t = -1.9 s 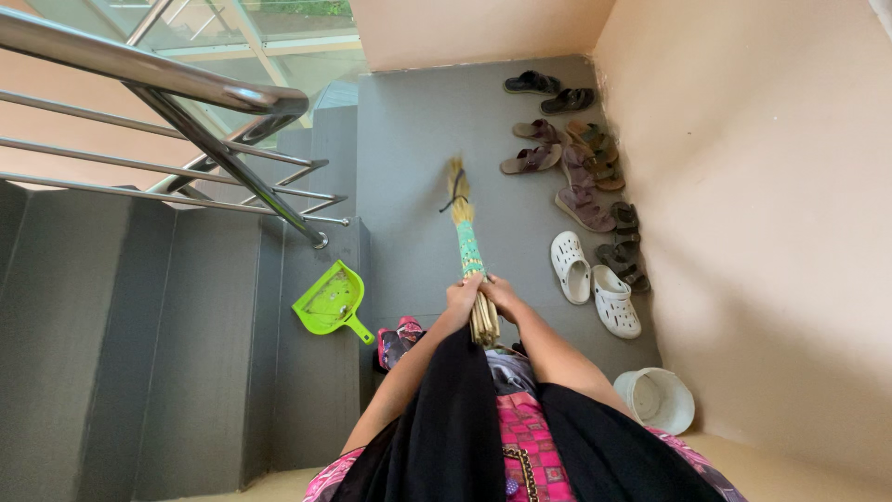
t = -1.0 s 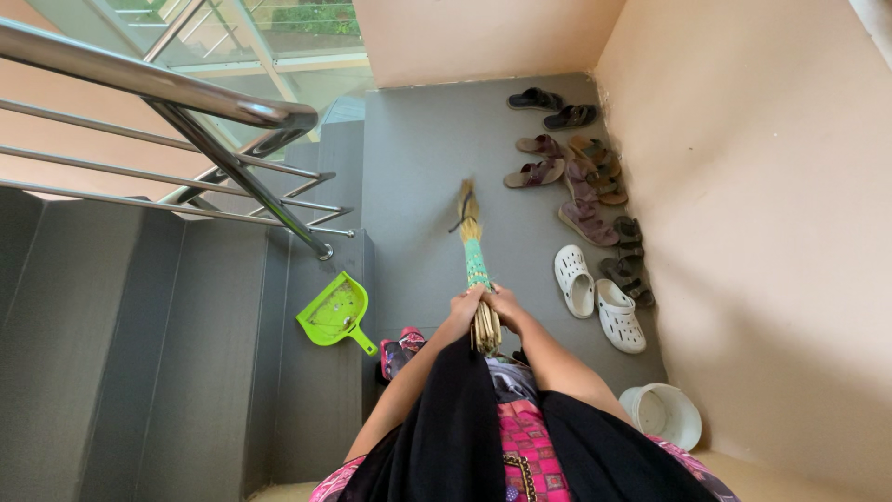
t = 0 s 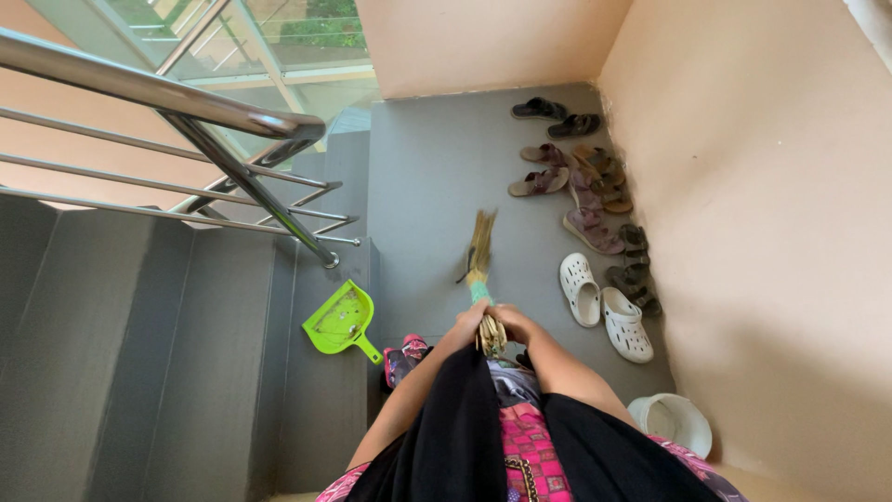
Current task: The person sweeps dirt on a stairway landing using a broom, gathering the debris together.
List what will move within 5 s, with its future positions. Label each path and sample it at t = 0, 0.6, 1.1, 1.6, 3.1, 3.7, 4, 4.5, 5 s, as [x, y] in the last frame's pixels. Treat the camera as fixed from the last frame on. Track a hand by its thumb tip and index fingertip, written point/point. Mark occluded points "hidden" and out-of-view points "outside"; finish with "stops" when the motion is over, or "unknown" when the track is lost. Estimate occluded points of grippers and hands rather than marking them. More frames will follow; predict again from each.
straw broom with green wrap: [478, 287] [481, 269] [468, 260] [464, 292] [461, 264] [457, 238] [472, 210] [464, 260] [476, 220]
left hand: [488, 293]/[489, 307] [487, 292]/[485, 303] [484, 286]/[482, 287] [482, 290]/[483, 308] [481, 289]/[488, 294] [478, 278]/[481, 283] [469, 269]/[471, 275] [474, 277]/[480, 284] [470, 264]/[477, 270]
right hand: [481, 304]/[477, 313] [482, 303]/[480, 308] [477, 291]/[473, 295] [476, 297]/[468, 312] [483, 290]/[482, 294] [486, 283]/[476, 283] [477, 270]/[472, 271] [483, 278]/[483, 282] [483, 263]/[482, 268]

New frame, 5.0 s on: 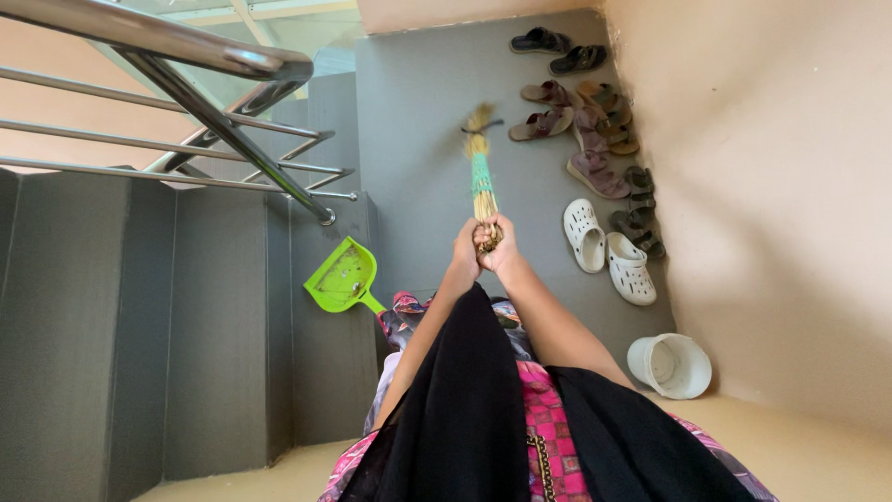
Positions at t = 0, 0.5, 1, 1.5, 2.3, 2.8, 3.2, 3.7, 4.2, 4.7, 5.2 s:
straw broom with green wrap: [481, 172] [441, 191] [475, 192] [447, 181] [445, 192] [467, 206] [445, 188] [451, 224] [464, 187] [451, 192] [472, 220]
right hand: [489, 218]/[488, 223] [482, 232]/[474, 234] [481, 225]/[480, 228] [478, 228]/[483, 232] [480, 228]/[482, 232] [474, 227]/[476, 230] [482, 229]/[484, 233] [480, 237]/[486, 242] [482, 229]/[485, 233] [485, 233]/[486, 239] [478, 237]/[485, 241]

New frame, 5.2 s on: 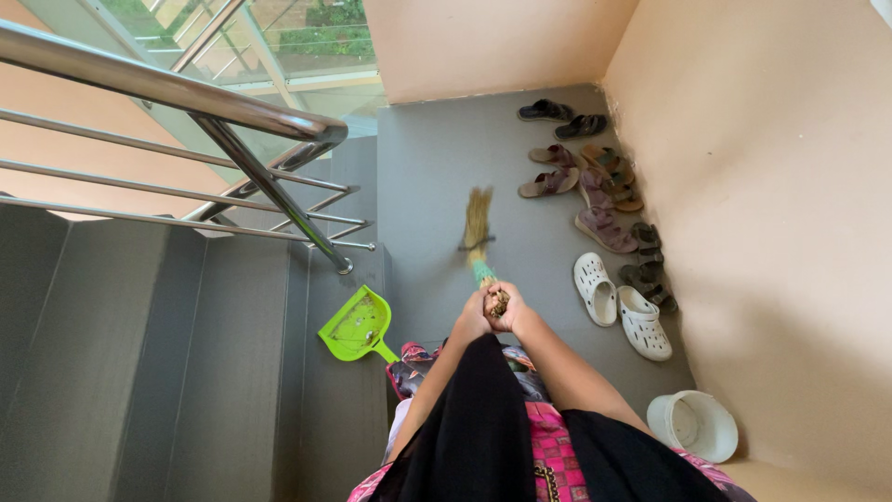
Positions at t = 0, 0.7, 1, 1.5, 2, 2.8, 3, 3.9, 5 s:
straw broom with green wrap: [481, 269] [486, 241] [472, 264] [480, 234] [455, 244] [458, 255] [465, 229] [470, 228] [462, 270]

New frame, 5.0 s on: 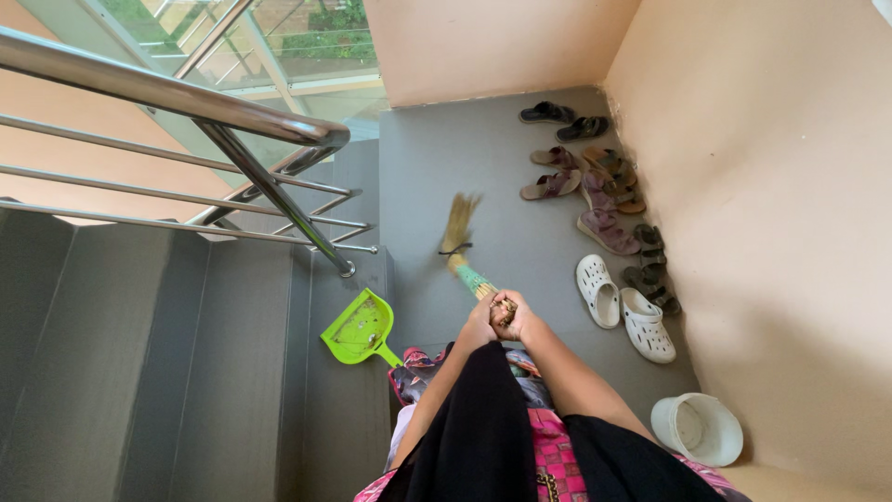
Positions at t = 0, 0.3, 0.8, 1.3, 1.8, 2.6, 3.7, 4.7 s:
straw broom with green wrap: [467, 275] [465, 240] [502, 272] [490, 272] [477, 279] [484, 298] [465, 288] [449, 285]
left hand: [494, 286]/[498, 296] [499, 282]/[501, 290] [493, 287]/[493, 294] [512, 300]/[531, 316] [489, 305]/[501, 318] [515, 320]/[516, 335] [526, 316]/[533, 330] [519, 316]/[530, 331]
right hand: [493, 294]/[497, 298] [499, 290]/[501, 297] [492, 291]/[496, 297] [534, 307]/[529, 316] [505, 309]/[505, 317] [518, 326]/[522, 334] [531, 327]/[537, 339] [526, 328]/[529, 340]

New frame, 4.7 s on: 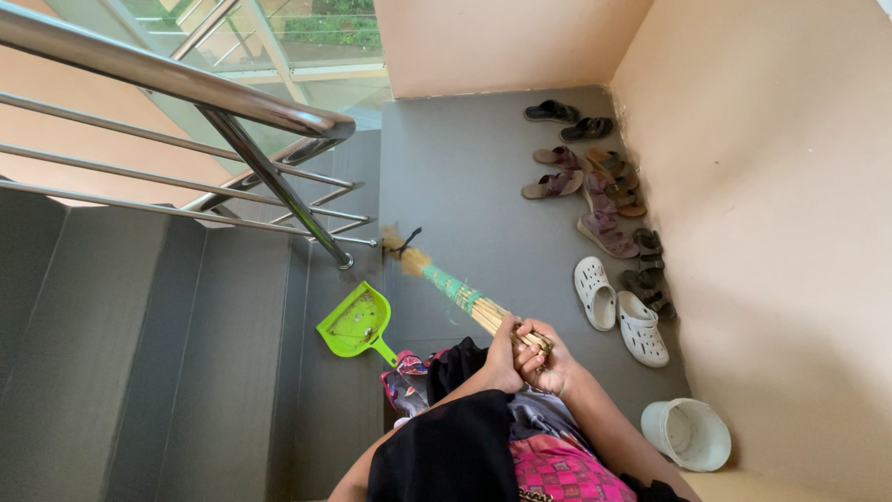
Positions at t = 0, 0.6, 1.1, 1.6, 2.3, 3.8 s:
straw broom with green wrap: [446, 283] [460, 302] [479, 267] [462, 293] [496, 283] [481, 284]
left hand: [516, 317]/[527, 332] [518, 322]/[525, 336] [524, 313]/[524, 330] [521, 318]/[526, 333] [529, 317]/[523, 335] [503, 301]/[508, 311]
right hand: [523, 329]/[526, 342] [522, 331]/[527, 344] [525, 326]/[525, 336] [524, 329]/[529, 342] [526, 327]/[526, 337] [507, 309]/[510, 315]

